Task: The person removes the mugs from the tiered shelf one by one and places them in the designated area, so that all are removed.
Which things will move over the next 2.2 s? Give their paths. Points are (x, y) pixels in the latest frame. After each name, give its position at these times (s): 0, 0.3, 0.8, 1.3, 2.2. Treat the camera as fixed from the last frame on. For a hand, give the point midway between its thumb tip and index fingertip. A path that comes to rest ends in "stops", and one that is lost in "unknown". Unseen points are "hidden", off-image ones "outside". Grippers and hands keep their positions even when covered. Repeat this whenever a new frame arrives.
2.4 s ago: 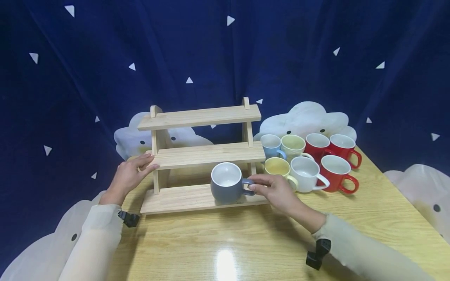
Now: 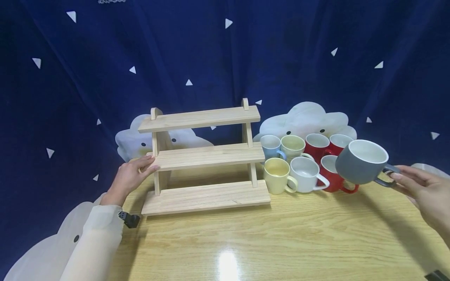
dark gray mug with white interior: (362, 162) (372, 159) (379, 159) (375, 162) hidden
right hand: (395, 171) (403, 169) (407, 169) (402, 174) unknown

